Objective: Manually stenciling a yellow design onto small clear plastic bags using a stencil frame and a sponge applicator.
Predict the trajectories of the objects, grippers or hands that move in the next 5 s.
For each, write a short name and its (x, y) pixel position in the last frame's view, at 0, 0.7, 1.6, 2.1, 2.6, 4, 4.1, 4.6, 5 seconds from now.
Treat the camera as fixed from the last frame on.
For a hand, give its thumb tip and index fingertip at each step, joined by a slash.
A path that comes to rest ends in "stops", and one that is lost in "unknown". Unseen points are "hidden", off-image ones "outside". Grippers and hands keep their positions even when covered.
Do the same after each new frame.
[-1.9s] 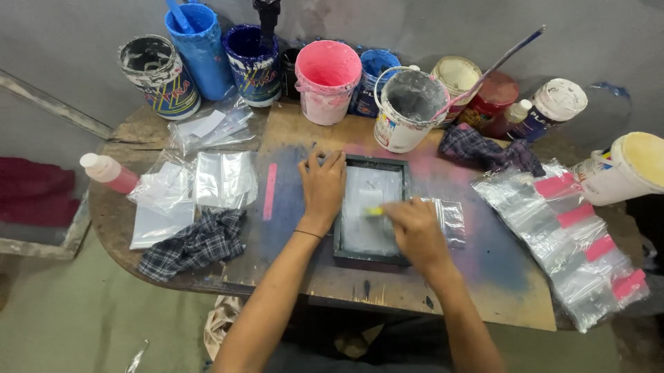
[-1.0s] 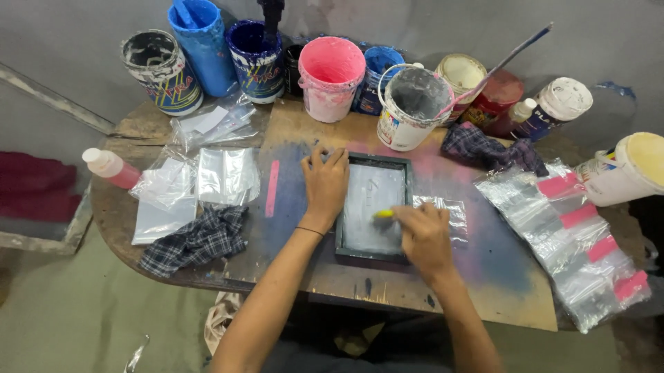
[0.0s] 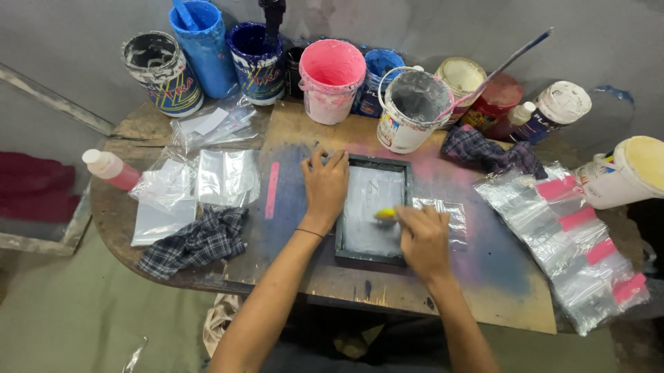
yellow squeegee applicator: (386, 216) (375, 223) (366, 215) (379, 193) (374, 226) (380, 184) (374, 173) (371, 234) (376, 188)
right hand: (398, 218)/(390, 211) (389, 228)/(379, 221) (382, 216)/(371, 210) (389, 194)/(384, 188) (387, 232)/(379, 228) (391, 185)/(384, 181) (386, 175)/(379, 170) (386, 236)/(375, 230) (388, 189)/(380, 183)

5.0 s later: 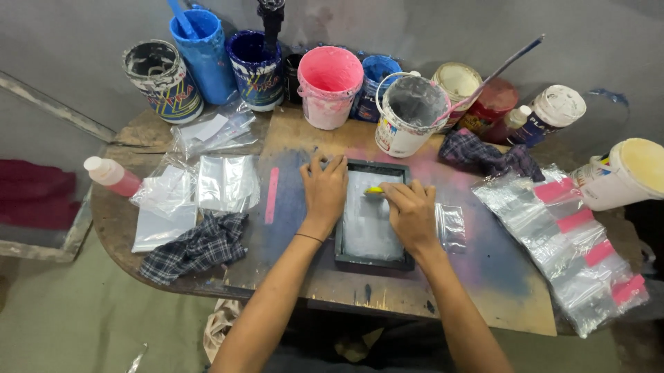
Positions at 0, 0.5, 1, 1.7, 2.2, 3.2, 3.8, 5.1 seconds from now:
yellow squeegee applicator: (375, 192) (373, 251) (383, 182) (380, 199) (368, 243) (374, 207) (362, 235) (375, 206)
right hand: (386, 193)/(378, 187) (386, 258)/(378, 247) (394, 185)/(388, 180) (392, 200)/(385, 195) (394, 249)/(374, 241) (384, 209)/(379, 207) (378, 238)/(368, 233) (388, 212)/(379, 203)

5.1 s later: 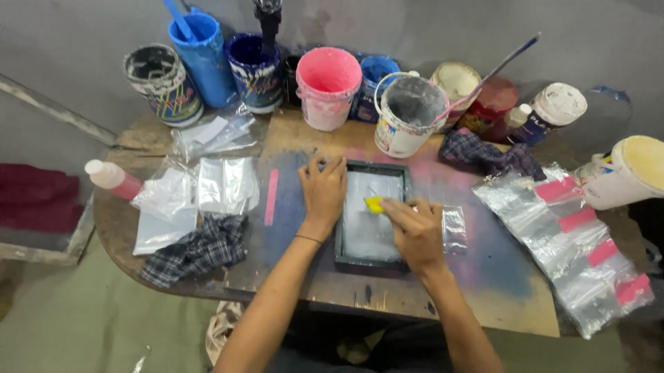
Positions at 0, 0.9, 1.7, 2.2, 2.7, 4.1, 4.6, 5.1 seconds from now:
yellow squeegee applicator: (375, 206) (387, 177) (378, 191) (370, 231) (375, 189) (374, 173) (373, 246) (372, 189)
right hand: (388, 212)/(379, 203) (403, 183)/(392, 176) (391, 193)/(383, 186) (388, 233)/(375, 226) (388, 192)/(380, 185) (385, 174)/(378, 170) (393, 249)/(379, 242) (384, 189)/(376, 186)

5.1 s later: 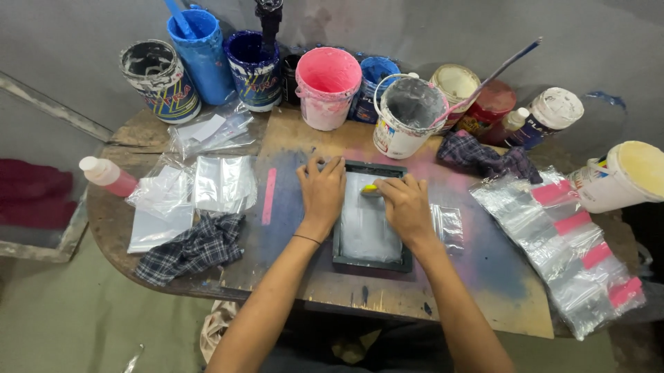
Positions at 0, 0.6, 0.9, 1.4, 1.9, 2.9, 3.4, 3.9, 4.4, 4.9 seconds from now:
yellow squeegee applicator: (370, 190) (370, 230) (372, 251) (370, 179) (369, 246) (370, 239) (376, 192) (377, 176) stops
left hand: (342, 169)/(344, 161) (342, 170)/(343, 162) (341, 171)/(342, 160) (343, 169)/(344, 161) (342, 171)/(343, 163) (342, 170)/(343, 162) (342, 170)/(343, 162) (342, 170)/(344, 164) (328, 176)/(333, 165) (320, 211)/(325, 196)
right hand: (382, 189)/(374, 186) (383, 238)/(374, 232) (384, 259)/(375, 250) (380, 181)/(375, 176) (388, 248)/(374, 243) (381, 246)/(371, 244) (384, 192)/(380, 189) (385, 174)/(381, 161) (423, 203)/(421, 189) (396, 210)/(409, 194)

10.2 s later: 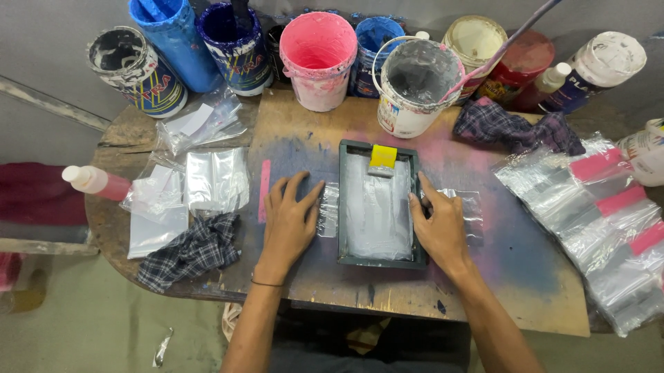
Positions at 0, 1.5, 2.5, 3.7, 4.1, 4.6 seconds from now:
yellow squeegee applicator: (382, 161) (382, 161) (382, 161) (431, 161) (418, 164) (418, 164)
dark rectangular stencil frame: (381, 203) (382, 203) (383, 202) (424, 204) (418, 208) (414, 208)
right hand: (409, 198)/(417, 175) (410, 198)/(416, 176) (411, 198)/(418, 175) (459, 200)/(467, 177) (449, 200)/(456, 179) (445, 200)/(453, 179)

